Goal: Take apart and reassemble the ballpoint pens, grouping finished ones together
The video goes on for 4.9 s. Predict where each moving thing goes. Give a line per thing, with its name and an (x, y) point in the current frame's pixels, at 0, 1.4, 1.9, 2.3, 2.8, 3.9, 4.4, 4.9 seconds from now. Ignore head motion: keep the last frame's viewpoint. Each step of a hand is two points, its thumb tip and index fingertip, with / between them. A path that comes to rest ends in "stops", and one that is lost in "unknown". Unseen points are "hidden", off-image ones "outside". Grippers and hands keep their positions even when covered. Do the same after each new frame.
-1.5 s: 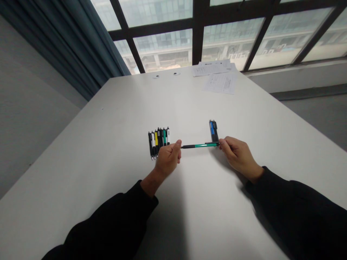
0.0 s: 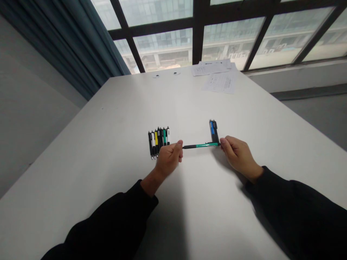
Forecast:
green and black pen barrel: (201, 145) (185, 160) (183, 166) stops
left hand: (181, 141)/(181, 159) (204, 162)/(200, 159) (199, 160)/(195, 177) (202, 162)/(197, 177) (200, 158)/(197, 177) (201, 159)/(200, 176) stops
right hand: (220, 140)/(223, 151) (206, 159)/(208, 171) (204, 166)/(205, 176) (205, 162)/(206, 177) (204, 166)/(203, 164) (203, 163)/(204, 173) (203, 167)/(203, 168) (203, 167)/(203, 167)

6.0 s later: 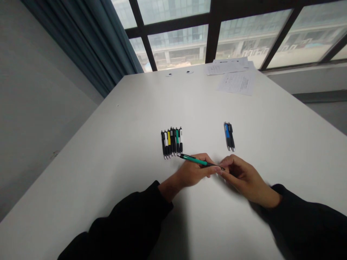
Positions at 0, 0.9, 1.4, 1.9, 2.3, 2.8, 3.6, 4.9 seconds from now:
green and black pen barrel: (201, 162) (198, 160) (197, 161) (194, 155) (193, 155) (194, 155) (191, 152) (192, 152)
left hand: (221, 169)/(214, 170) (220, 167)/(214, 165) (220, 169)/(214, 165) (215, 161)/(209, 160) (212, 158)/(209, 159) (214, 160)/(208, 159) (208, 156)/(205, 156) (209, 157)/(206, 157)
right hand: (219, 171)/(223, 170) (220, 166)/(221, 167) (219, 166)/(216, 167) (222, 165)/(222, 164) (224, 167)/(219, 167) (221, 169)/(220, 163) (226, 171)/(229, 173) (225, 168)/(225, 168)

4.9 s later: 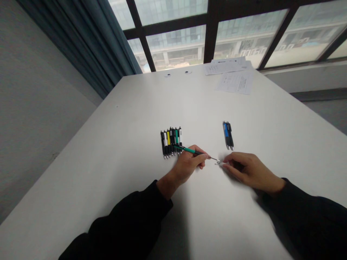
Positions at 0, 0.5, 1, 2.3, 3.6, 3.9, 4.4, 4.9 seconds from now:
green and black pen barrel: (191, 151) (193, 153) (188, 149) (190, 151) (217, 167) (220, 167) stops
thin ink refill: (214, 159) (217, 160) (228, 155) (218, 166) stops
left hand: (208, 155)/(205, 156) (214, 160)/(209, 158) (204, 150)/(200, 150) (201, 152)/(201, 151) (201, 166)/(205, 163) (200, 165)/(204, 165) (197, 164)/(200, 163) (198, 164)/(200, 163)
right hand: (224, 166)/(225, 166) (225, 165)/(222, 165) (241, 160)/(245, 164) (231, 169)/(231, 164) (236, 174)/(238, 175) (239, 173)/(240, 173) (237, 172)/(236, 168) (237, 171)/(235, 168)

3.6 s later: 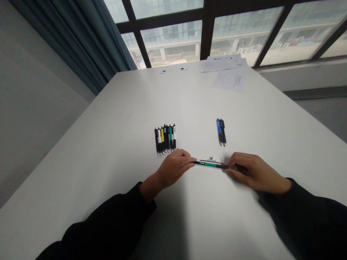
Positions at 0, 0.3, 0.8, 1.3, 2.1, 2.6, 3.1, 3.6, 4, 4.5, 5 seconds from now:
green and black pen barrel: (210, 164) (213, 164) (213, 161) (213, 162) (212, 162) (217, 172) (211, 180) (202, 180) (203, 172) stops
thin ink refill: (210, 161) (210, 161) (210, 161) (210, 161) (210, 161) (210, 161) (210, 161) (209, 164) (230, 161) (237, 157) (236, 157)
left hand: (194, 164)/(199, 161) (193, 163)/(197, 162) (191, 161)/(194, 161) (191, 162)/(194, 161) (192, 161)/(194, 161) (193, 155)/(196, 156) (215, 193)/(218, 188) (210, 194)/(211, 189) (206, 176)/(214, 180) stops
right hand: (228, 171)/(230, 172) (231, 169)/(232, 169) (229, 168)/(229, 165) (229, 167)/(228, 165) (229, 166)/(229, 166) (232, 166)/(234, 167) (228, 171)/(221, 162) (221, 167)/(220, 168) (240, 157)/(240, 158) (249, 147)/(249, 151) (248, 147)/(249, 151)

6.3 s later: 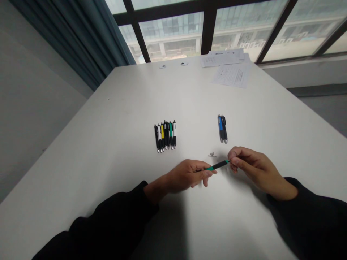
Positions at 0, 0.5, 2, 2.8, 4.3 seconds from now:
thin ink refill: (230, 161) (230, 159) (225, 154) (216, 149) (232, 161)
small metal spring: (212, 156) (212, 156) (212, 156) hidden (237, 159)
left hand: (213, 174)/(216, 176) (213, 173)/(215, 176) (212, 172)/(215, 177) (208, 167)/(217, 174) (214, 178)/(217, 184)
right hand: (230, 159)/(232, 165) (233, 156)/(232, 162) (223, 159)/(222, 153) (217, 158)/(215, 159) (238, 148)/(243, 164)

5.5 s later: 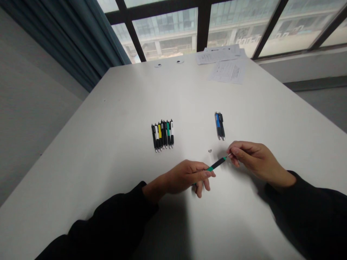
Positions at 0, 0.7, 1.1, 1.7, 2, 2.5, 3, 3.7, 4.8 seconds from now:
silver pen tip cone: (210, 150) (210, 150) (210, 150) (210, 150) (217, 150) (231, 151) (229, 157) (228, 161) (227, 164)
right hand: (230, 149)/(228, 157) (227, 162)/(223, 159) (228, 161)/(225, 158) (222, 160)/(216, 149) (215, 158)/(205, 153) (232, 154)/(231, 144) (229, 161)/(227, 155) (225, 165)/(223, 162) (225, 168)/(227, 171)

